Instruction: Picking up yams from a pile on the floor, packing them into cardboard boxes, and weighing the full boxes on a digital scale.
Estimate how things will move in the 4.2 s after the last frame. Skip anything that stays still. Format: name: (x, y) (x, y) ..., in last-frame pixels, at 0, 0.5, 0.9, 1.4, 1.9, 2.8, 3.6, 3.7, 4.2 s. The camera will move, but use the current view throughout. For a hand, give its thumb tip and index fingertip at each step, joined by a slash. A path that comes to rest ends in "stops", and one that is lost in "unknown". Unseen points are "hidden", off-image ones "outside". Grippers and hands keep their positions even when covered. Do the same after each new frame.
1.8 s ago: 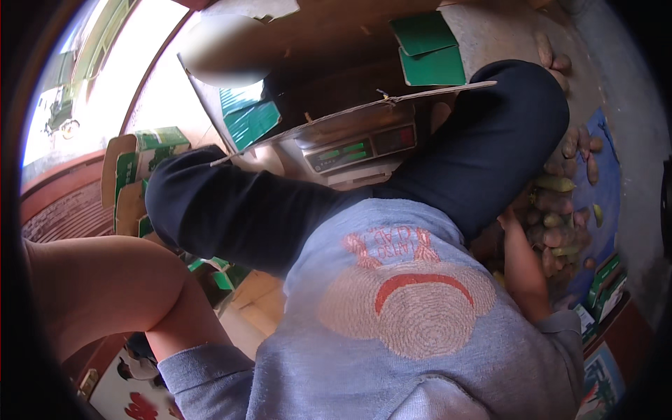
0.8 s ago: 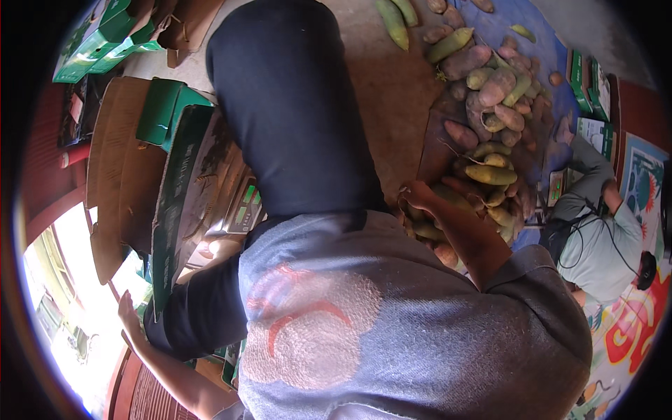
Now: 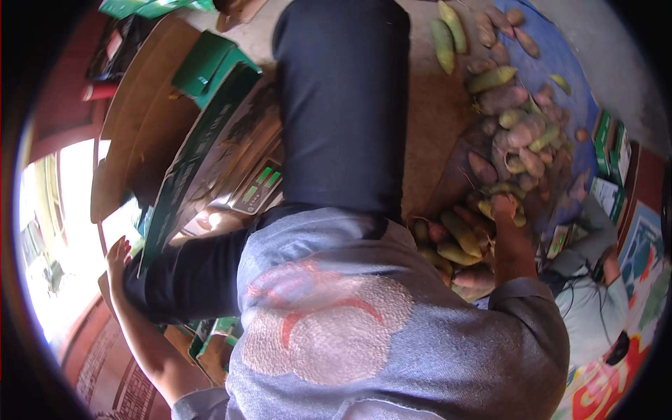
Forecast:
green cardboard box: (184, 142) (184, 142) (184, 142) (184, 142) (184, 142) (184, 162) (186, 165) (186, 156) (186, 156)
left hand: (119, 242)/(122, 238) (117, 244)/(120, 239) (117, 243)/(120, 237) (117, 242)/(121, 237) (121, 225)/(121, 218) (104, 187)/(106, 181) (103, 192)/(103, 174) (72, 203)/(83, 176) (64, 219)/(68, 203)
right hand: (495, 199)/(495, 197) (472, 175)/(474, 174) (397, 202)/(396, 202) (417, 178)/(438, 176) (435, 168)/(443, 152) (183, 171)/(179, 152) (177, 166)/(176, 164) (119, 146)/(108, 140) (470, 121)/(471, 108)

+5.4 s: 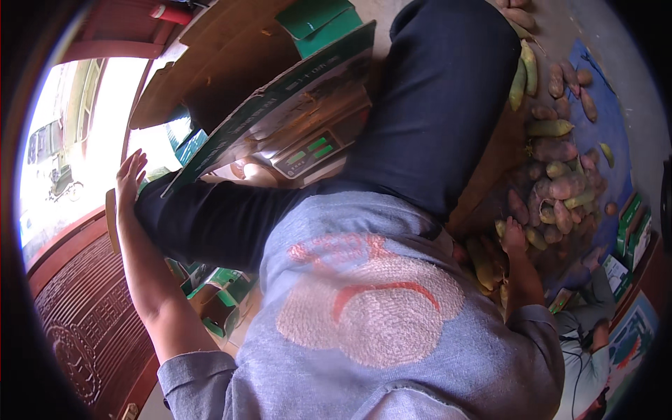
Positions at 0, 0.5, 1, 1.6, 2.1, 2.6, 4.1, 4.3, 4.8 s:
yellow-green yam: (505, 232) (569, 120) (76, 126) hidden hidden hidden hidden hidden hidden
thick green yam: hidden hidden hidden hidden hidden hidden (573, 157) hidden (177, 52)
left hand: (135, 158)/(139, 152) (122, 104)/(133, 89) (156, 97)/(162, 89) (155, 100)/(158, 96) (157, 96)/(162, 95) (100, 108)/(113, 89) (116, 98)/(124, 81) (125, 82)/(137, 65) (156, 91)/(158, 91)
right hand: (505, 233)/(510, 217) (584, 119)/(604, 118) (177, 79)/(134, 42) (243, 113)/(238, 107) outside (541, 175)/(544, 165) (580, 161)/(574, 152) unknown

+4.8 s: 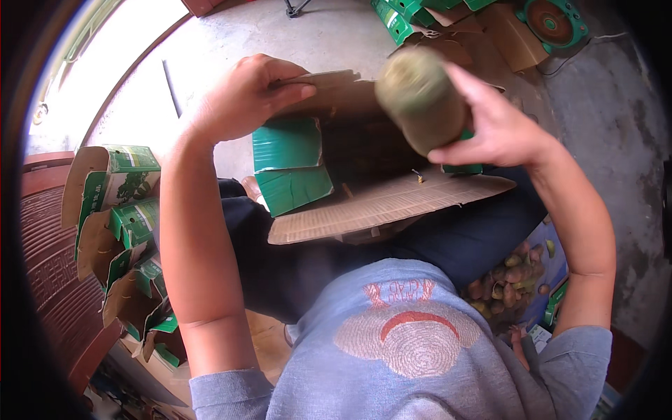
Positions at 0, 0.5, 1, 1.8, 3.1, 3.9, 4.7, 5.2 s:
green cardboard box: (373, 157) (365, 165) (368, 166) (383, 145) (383, 145) (383, 145) (371, 158) (366, 164)
reddish-brown yam: hidden hidden hidden hidden hidden (569, 241) (361, 154) hidden
left hand: (312, 89)/(298, 84) (309, 93)/(294, 92) (313, 92)/(294, 92) (200, 32)/(215, 16) (170, 137)/(171, 126) (255, 39)/(261, 25) (313, 90)/(294, 91) (316, 92)/(294, 92)
right hand: (442, 153)/(414, 80) (382, 157)/(361, 129) (390, 155)/(366, 138) (505, 281)/(508, 273) (442, 324)/(457, 319) (570, 242)/(569, 240) (398, 167)/(373, 130) (404, 151)/(394, 145)

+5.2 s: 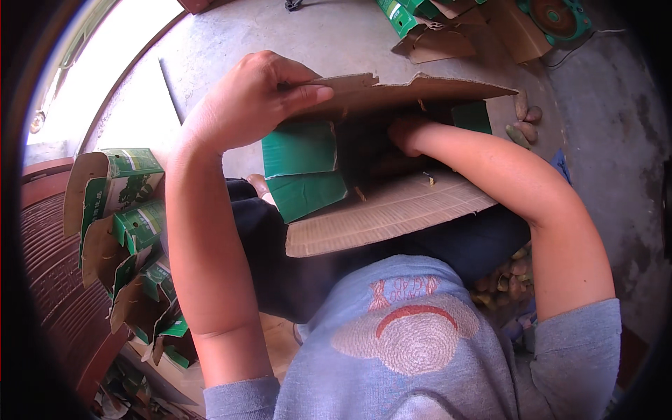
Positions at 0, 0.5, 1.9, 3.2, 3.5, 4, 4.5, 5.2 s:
green cardboard box: (378, 163) (376, 164) (380, 166) (396, 151) (396, 151) (396, 151) (396, 151) (380, 154)
plump gray-green yam: (456, 331) (456, 331) (456, 331) (456, 331) (456, 331) (445, 329) (498, 279) (510, 131)
left hand: (330, 93)/(305, 92) (329, 101)/(313, 97) (326, 106)/(312, 103) (168, 105)/(170, 93) (178, 135)/(180, 123) (187, 143)/(187, 133) (242, 63)/(242, 46) (310, 96)/(294, 85)
right hand: (413, 147)/(403, 140) (412, 141)/(402, 131) (366, 129)/(361, 120) (416, 325)/(415, 322) (444, 320)/(452, 312) (435, 334)/(441, 321) (493, 273)/(507, 270) (495, 154)/(497, 88)

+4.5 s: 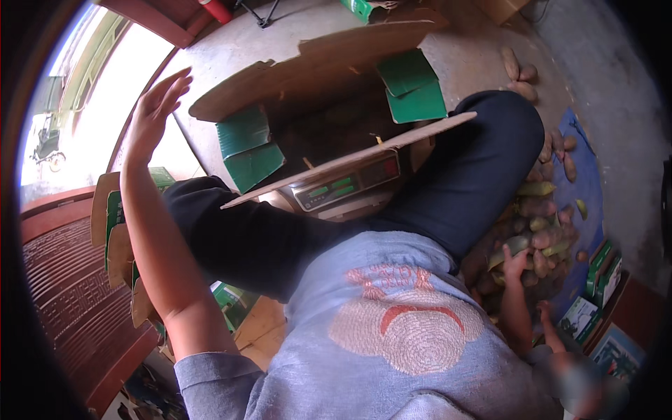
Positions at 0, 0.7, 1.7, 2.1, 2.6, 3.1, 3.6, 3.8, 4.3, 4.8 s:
plump gray-green yam: (508, 251) (295, 38) hidden hidden hidden hidden hidden hidden hidden hidden
long green yam: hidden hidden hidden hidden hidden (441, 314) (435, 310) (435, 312) (462, 294) (616, 133)
left hand: (183, 82)/(191, 70) (227, 89)/(228, 86) (228, 88)/(233, 83) (162, 67)/(181, 62) (160, 121)/(165, 112) (176, 139)/(182, 132) (166, 141)/(171, 134) (169, 140)/(173, 134) (167, 115)/(170, 104) (235, 81)/(240, 66)
right hand: (507, 246)/(524, 242) (339, 69)/(333, 18) (416, 26)/(405, 7) (535, 203)/(536, 197) (448, 287)/(448, 287) (483, 300)/(485, 296) (439, 302)/(445, 295) (432, 316)/(437, 307) (466, 284)/(479, 271) (640, 163)/(647, 159)

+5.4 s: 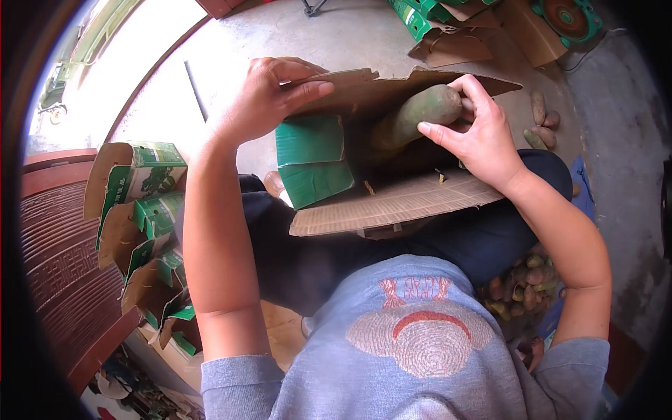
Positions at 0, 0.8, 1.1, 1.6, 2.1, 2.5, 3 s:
left hand: (326, 87)/(315, 82) (244, 42)/(270, 36) (227, 43)/(246, 39) (204, 53)/(218, 50) (187, 69)/(195, 69) (167, 117)/(174, 115) (164, 129)/(172, 126)
right hand: (428, 127)/(445, 97) (581, 209)/(578, 215) (499, 274)/(504, 262) (498, 279)/(503, 270) (502, 280)/(497, 286) (537, 272)/(532, 273) (535, 271)/(531, 270)

